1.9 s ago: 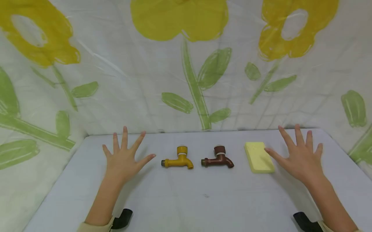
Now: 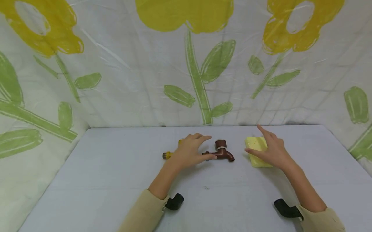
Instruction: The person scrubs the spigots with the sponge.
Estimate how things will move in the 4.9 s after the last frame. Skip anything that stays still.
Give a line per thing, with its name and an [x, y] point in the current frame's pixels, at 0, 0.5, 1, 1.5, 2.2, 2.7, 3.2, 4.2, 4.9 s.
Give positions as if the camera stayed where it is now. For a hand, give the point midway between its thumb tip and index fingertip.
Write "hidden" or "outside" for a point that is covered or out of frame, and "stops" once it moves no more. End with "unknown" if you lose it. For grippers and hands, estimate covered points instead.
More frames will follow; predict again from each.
brown spigot: [221, 153] [221, 153] [221, 153] [221, 153] [222, 153] [224, 151] [221, 140] stops
yellow sponge: [257, 150] [257, 150] [257, 150] [258, 150] [258, 150] [257, 148] [254, 145] [243, 146] [242, 146]
left hand: [211, 147] [217, 152] [214, 155] [214, 155] [214, 153] [213, 152] [210, 144] [211, 147] [211, 144]
right hand: [250, 138] [250, 140] [250, 143] [251, 143] [252, 143] [252, 141] [249, 138] [238, 139] [237, 139]

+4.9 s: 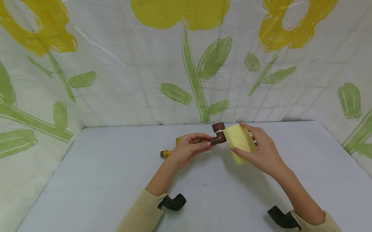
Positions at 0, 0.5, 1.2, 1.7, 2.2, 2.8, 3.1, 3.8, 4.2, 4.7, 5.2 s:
right hand: [234, 137] [232, 138] [232, 140] [233, 141] [234, 139] [234, 138] [232, 141] [233, 142] [233, 139] [231, 141] [227, 143]

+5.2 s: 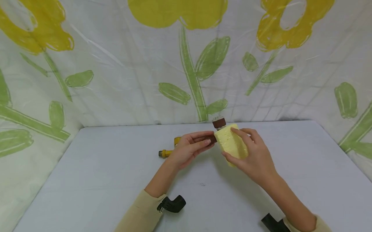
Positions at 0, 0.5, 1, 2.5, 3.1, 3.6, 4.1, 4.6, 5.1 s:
brown spigot: [214, 137] [218, 124] [212, 129] [209, 136] [208, 137] [206, 139] [205, 139] [205, 139] [208, 137]
yellow sponge: [231, 144] [228, 146] [226, 149] [223, 154] [224, 153] [226, 152] [227, 151] [226, 153] [233, 144]
left hand: [208, 137] [207, 135] [204, 134] [203, 128] [200, 126] stops
right hand: [226, 143] [223, 144] [221, 148] [218, 152] [219, 152] [221, 150] [222, 149] [222, 151] [229, 142]

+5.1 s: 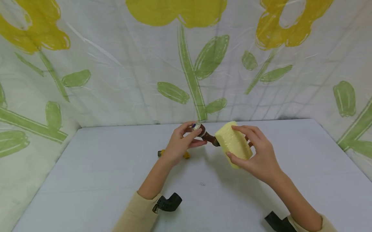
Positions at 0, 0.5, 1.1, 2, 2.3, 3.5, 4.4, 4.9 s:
brown spigot: [207, 137] [207, 140] [207, 142] [210, 143] stops
yellow sponge: [233, 144] [237, 141] [234, 143] [239, 142] [240, 142] [242, 137] [236, 139] [234, 140]
left hand: [199, 127] [199, 130] [200, 132] [205, 132] [206, 132] [206, 135] [204, 133] [206, 131]
right hand: [229, 142] [234, 136] [231, 139] [236, 135] [237, 134] [237, 136] [231, 140] [230, 141]

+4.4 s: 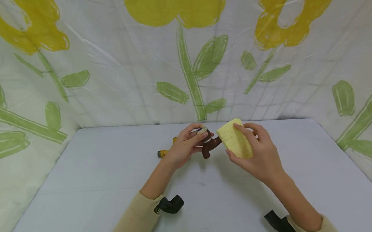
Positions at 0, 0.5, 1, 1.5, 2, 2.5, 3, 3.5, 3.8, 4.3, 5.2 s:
brown spigot: [211, 143] [212, 143] [208, 145] [208, 141] [208, 133] [208, 133] [209, 134] [209, 135] [211, 137] [209, 135] [207, 135]
yellow sponge: [235, 139] [234, 140] [225, 147] [224, 147] [223, 149] [223, 149] [225, 149] [226, 147] [229, 144] [230, 146] [229, 148]
right hand: [230, 140] [229, 141] [220, 148] [220, 148] [219, 150] [219, 150] [221, 149] [221, 148] [225, 145] [225, 146] [224, 149]

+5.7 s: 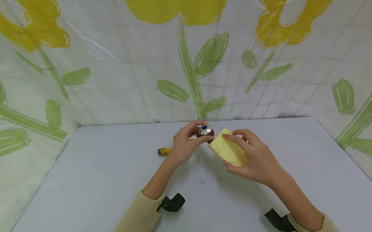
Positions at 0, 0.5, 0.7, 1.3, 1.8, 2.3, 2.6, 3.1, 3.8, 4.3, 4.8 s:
brown spigot: [208, 134] [207, 135] [208, 137] [213, 138] [214, 138] [215, 138] [216, 138] [215, 137] [213, 132] stops
yellow sponge: [229, 148] [229, 146] [232, 144] [231, 141] [232, 140] [232, 140] [233, 138] [231, 139] [223, 147] stops
left hand: [208, 132] [204, 129] [204, 130] [208, 130] [208, 130] [209, 130] [209, 131] [209, 129] [204, 125] stops
right hand: [224, 149] [225, 147] [227, 145] [231, 139] [233, 137] [235, 136] [236, 135] [234, 136] [224, 144] stops

